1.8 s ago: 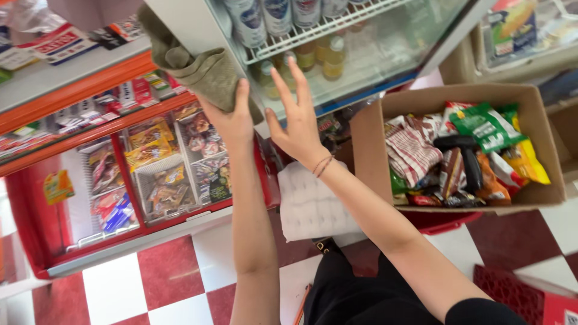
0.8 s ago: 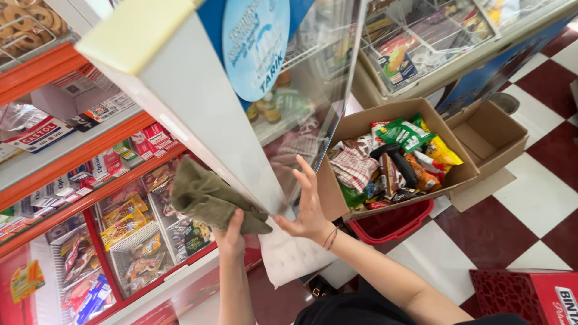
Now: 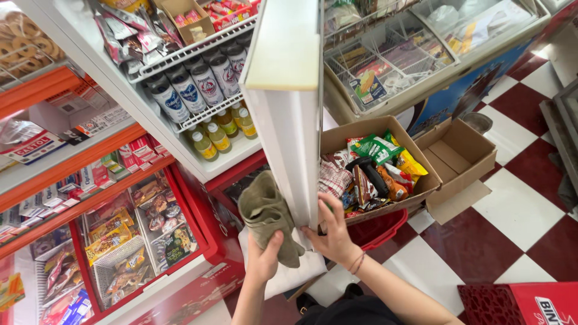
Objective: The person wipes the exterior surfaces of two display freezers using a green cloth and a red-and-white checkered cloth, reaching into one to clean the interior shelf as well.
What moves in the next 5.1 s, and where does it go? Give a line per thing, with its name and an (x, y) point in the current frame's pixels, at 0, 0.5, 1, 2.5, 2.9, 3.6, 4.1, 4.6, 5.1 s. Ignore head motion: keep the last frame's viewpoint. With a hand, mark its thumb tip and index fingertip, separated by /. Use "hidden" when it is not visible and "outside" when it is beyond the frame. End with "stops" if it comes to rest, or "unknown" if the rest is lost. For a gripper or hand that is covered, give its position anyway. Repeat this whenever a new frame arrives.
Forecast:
olive green cloth: (267, 215) (274, 195) (268, 197) (334, 184) (383, 170) (381, 143) (369, 88) (368, 95) (383, 152)
glass fridge door with white frame: (289, 113) (311, 103) (290, 115) (351, 115) (378, 97) (364, 99) (350, 107) (343, 105) (342, 102)
left hand: (280, 233)/(277, 217) (287, 210)/(287, 196) (298, 210)/(292, 202) (354, 193)/(332, 172) (387, 195)/(384, 166) (383, 152)/(371, 122) (379, 107)/(378, 84) (378, 120)/(372, 97) (384, 165)/(395, 151)
right hand: (303, 227)/(322, 198) (307, 210)/(318, 188) (340, 205)/(371, 210) (368, 183)/(366, 178) (393, 167)/(427, 152) (422, 149)/(446, 136) (411, 157)/(441, 145) (423, 150)/(450, 140) (426, 148)/(450, 136)

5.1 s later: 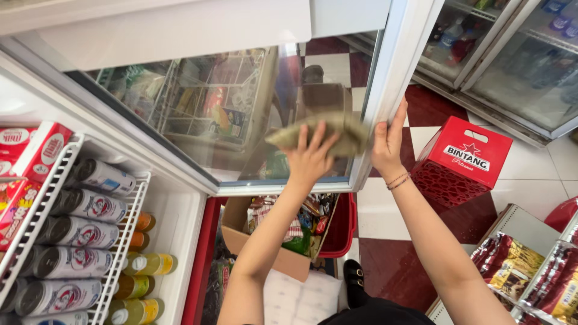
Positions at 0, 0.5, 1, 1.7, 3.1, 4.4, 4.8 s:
olive green cloth: (325, 134) (326, 141) (316, 63) (175, 71) (207, 66) (292, 128) (283, 163)
glass fridge door with white frame: (248, 95) (238, 89) (235, 102) (258, 91) (229, 73) (221, 128) (226, 125)
left hand: (332, 148)/(339, 128) (339, 153)/(343, 134) (313, 67)/(302, 42) (257, 74)/(217, 62) (218, 97)/(205, 74) (290, 152)/(293, 140) (290, 174)/(299, 163)
right hand: (380, 123)/(401, 95) (371, 133)/(383, 108) (370, 139)/(381, 113) (377, 139)/(393, 116) (332, 160)/(357, 146) (318, 184)/(336, 168) (322, 186)/(334, 169)

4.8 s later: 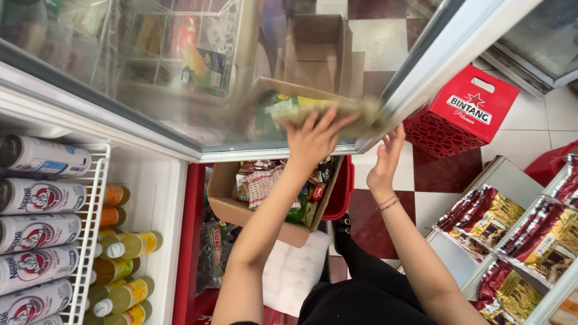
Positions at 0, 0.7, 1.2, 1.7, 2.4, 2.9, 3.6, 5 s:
olive green cloth: (330, 113) (339, 142) (334, 73) (246, 66) (271, 43) (316, 90) (350, 154) (378, 222)
red-and-white checkered cloth: (265, 187) (265, 187) (265, 187) (265, 187) (265, 187) (265, 187) (265, 187) (383, 69)
glass fridge door with white frame: (253, 63) (374, 54) (374, 54) (374, 54) (374, 54) (374, 54) (374, 54) (283, 27)
left hand: (337, 128)/(353, 113) (316, 151)/(329, 132) (352, 95)/(337, 74) (288, 73)/(259, 72) (313, 54)/(278, 32) (325, 109)/(329, 87) (324, 153)/(324, 151) (405, 106)/(422, 54)
right hand: (383, 145)/(400, 121) (398, 147)/(410, 125) (392, 167)/(416, 145) (370, 173)/(388, 153) (362, 179)/(374, 159) (360, 176)/(371, 156) (371, 158)/(359, 141) (453, 111)/(477, 73)

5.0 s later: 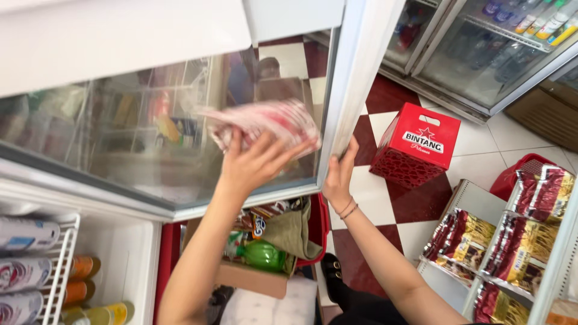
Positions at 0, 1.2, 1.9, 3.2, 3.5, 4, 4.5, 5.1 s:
red-and-white checkered cloth: (264, 126) (137, 50) (286, 55) (254, 52) (231, 148) (224, 45) (227, 132) (221, 161)
glass fridge door with white frame: (199, 104) (167, 116) (295, 91) (295, 91) (295, 91) (295, 91) (295, 91) (299, 114)
left hand: (295, 152)/(291, 118) (227, 67)/(189, 43) (324, 86)/(326, 69) (279, 76)/(280, 56) (266, 151)/(239, 135) (251, 63)/(229, 35) (248, 144)/(240, 125) (236, 162)/(206, 168)
right hand: (333, 156)/(346, 131) (334, 157)/(345, 136) (353, 154)/(349, 135) (338, 194)/(345, 179) (335, 203)/(342, 187) (332, 207)/(340, 191) (357, 184)/(384, 167) (364, 182)/(375, 170)

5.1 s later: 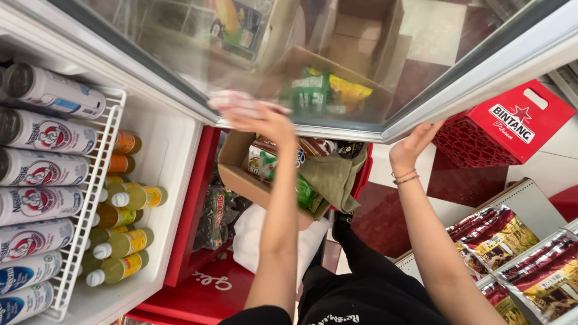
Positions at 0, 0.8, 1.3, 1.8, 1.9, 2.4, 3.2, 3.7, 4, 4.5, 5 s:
olive green cloth: (332, 179) (332, 179) (332, 179) (332, 179) (284, 246) (271, 259) outside outside outside outside outside
red-and-white checkered cloth: (246, 106) (350, 132) (282, 118) (281, 201) (264, 209) (258, 198) (265, 219) stops
glass fridge door with white frame: (316, 54) (359, 71) (349, 86) (318, 117) stops
left hand: (264, 104)/(231, 113) (348, 132)/(313, 130) (290, 122)/(262, 121) (276, 208)/(264, 190) (260, 214)/(249, 199) (255, 206)/(239, 198) (292, 295)/(253, 249) outside outside outside outside
right hand: (425, 127)/(444, 109) (443, 146)/(466, 131) (457, 167)/(485, 150) (344, 215)/(365, 196) (326, 214)/(352, 193) (319, 219)/(324, 198) (292, 246)/(277, 220) (109, 296)/(71, 283) outside outside outside

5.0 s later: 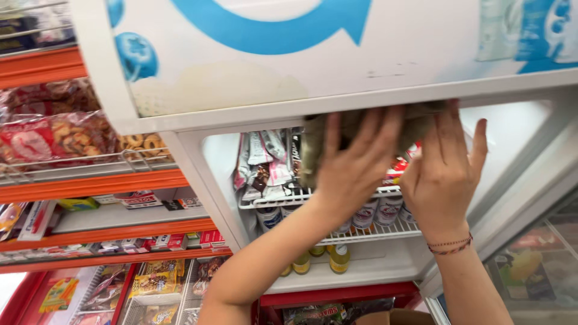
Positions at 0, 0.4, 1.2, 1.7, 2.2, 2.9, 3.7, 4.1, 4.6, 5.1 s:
olive green cloth: (361, 135) (333, 126) (510, 124) (245, 134) (262, 194) (281, 226) (310, 230) (349, 236) (349, 246) (383, 238)
left hand: (385, 143)/(392, 111) (351, 137)/(365, 113) (530, 129)/(558, 93) (259, 149)/(246, 123) (278, 202)/(258, 183) (287, 233)/(281, 218) (315, 244)/(312, 218) (342, 248)/(348, 221) (353, 258)/(354, 229) (383, 250)/(392, 224)
right hand: (424, 151)/(435, 105) (437, 155)/(442, 101) (539, 196)/(558, 175) (391, 153)/(397, 120) (382, 228)/(389, 211) (371, 288)/(374, 268) (403, 229)/(409, 212) (402, 230)/(409, 216) (413, 236)/(415, 222) (422, 238)/(421, 221)

